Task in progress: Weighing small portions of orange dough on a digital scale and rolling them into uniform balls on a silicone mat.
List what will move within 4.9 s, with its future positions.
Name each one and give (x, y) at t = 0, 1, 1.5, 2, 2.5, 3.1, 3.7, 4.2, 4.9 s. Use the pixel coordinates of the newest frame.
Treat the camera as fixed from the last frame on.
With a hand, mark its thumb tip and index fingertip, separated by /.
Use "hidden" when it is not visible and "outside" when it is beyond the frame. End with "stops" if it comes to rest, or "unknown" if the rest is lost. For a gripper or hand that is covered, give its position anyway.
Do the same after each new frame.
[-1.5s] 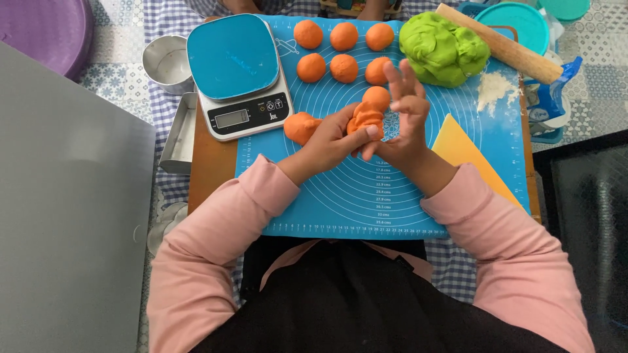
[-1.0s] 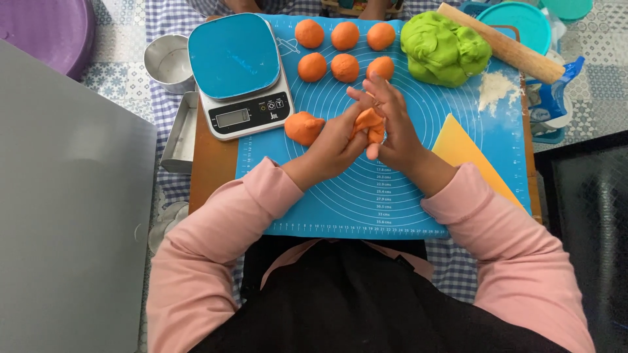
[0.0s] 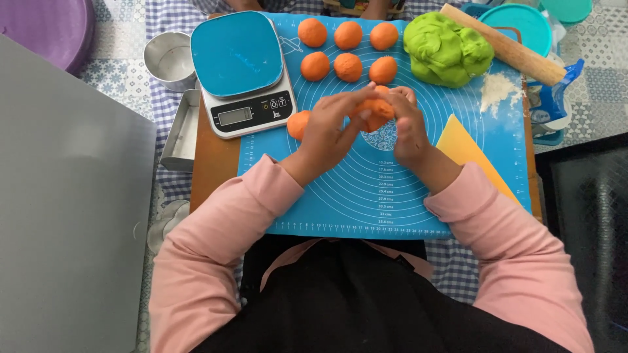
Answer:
orange dough portion: (376, 113) (369, 132) (359, 124) (383, 121) (369, 125) (364, 121) (370, 129) (356, 118) (381, 124)
left hand: (366, 111)/(378, 90) (390, 149)/(382, 83) (357, 111)/(373, 96) (387, 168)/(384, 89) (375, 131)/(377, 89) (358, 113)/(378, 89) (384, 142)/(377, 82) (356, 102)/(373, 94) (384, 152)/(388, 98)
right hand: (411, 128)/(371, 98) (371, 137)/(367, 150) (369, 142)/(352, 137) (383, 121)/(368, 124) (387, 120)/(371, 143) (361, 152)/(355, 129) (369, 134)/(366, 153) (347, 150)/(348, 139) (382, 125)/(372, 137)

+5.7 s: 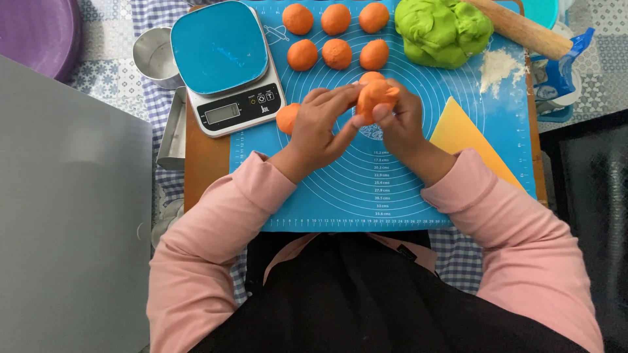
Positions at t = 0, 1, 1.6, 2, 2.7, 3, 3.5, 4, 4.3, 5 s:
orange dough portion: (376, 99) (353, 108) (358, 132) (361, 126) (368, 109) (370, 111) (356, 103) (363, 104) (364, 102) (367, 108)
left hand: (364, 120)/(367, 87) (349, 102)/(365, 94) (374, 173)/(390, 114) (390, 152)/(379, 88) (353, 140)/(382, 81) (369, 126)/(377, 85) (353, 108)/(366, 77) (373, 123)/(368, 77) (357, 104)/(366, 77) (367, 126)/(352, 66)
right hand: (377, 105)/(372, 108) (360, 120)/(349, 126) (353, 141)/(345, 136) (356, 128)/(354, 120) (362, 118)/(368, 78) (365, 111)/(361, 93) (365, 109)/(352, 89) (374, 108)/(355, 82) (385, 107)/(349, 104) (365, 113)/(355, 94)

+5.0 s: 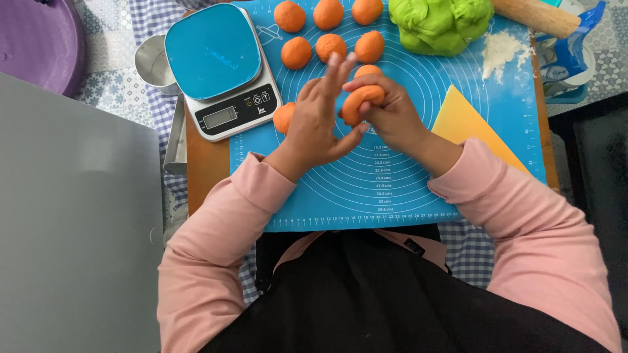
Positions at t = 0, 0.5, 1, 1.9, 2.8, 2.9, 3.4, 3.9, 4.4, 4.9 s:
orange dough portion: (361, 103) (346, 100) (358, 97) (344, 110) (353, 118) (354, 114) (340, 122) (347, 120) (353, 93) (338, 105)
left hand: (364, 121)/(340, 61) (344, 99)/(344, 57) (387, 150)/(358, 72) (367, 126)/(360, 81) (383, 146)/(371, 92) (375, 133)/(369, 86) (344, 127)/(362, 115) (371, 164)/(368, 92) (367, 112)/(351, 65) (335, 100)/(344, 90)
right hand: (359, 109)/(349, 89) (363, 105)/(344, 79) (356, 108)/(351, 79) (360, 107)/(348, 78) (349, 119)/(333, 78) (353, 107)/(328, 83) (353, 118)/(331, 83) (339, 133)/(332, 76) (375, 84)/(350, 65) (356, 103)/(341, 91)

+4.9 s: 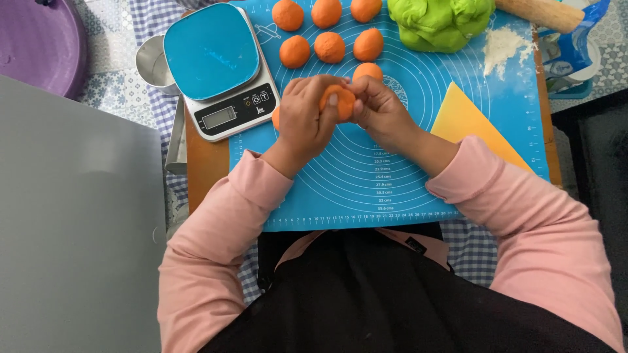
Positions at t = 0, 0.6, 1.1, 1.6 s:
orange dough portion: (338, 102) (352, 101) (345, 115) (351, 110)
left hand: (335, 97)/(344, 87) (362, 107)/(363, 71) (370, 136)/(367, 81) (364, 114)/(369, 95)
right hand: (357, 100)/(342, 87) (380, 85)/(352, 83) (349, 121)/(344, 79) (377, 89)/(348, 90)

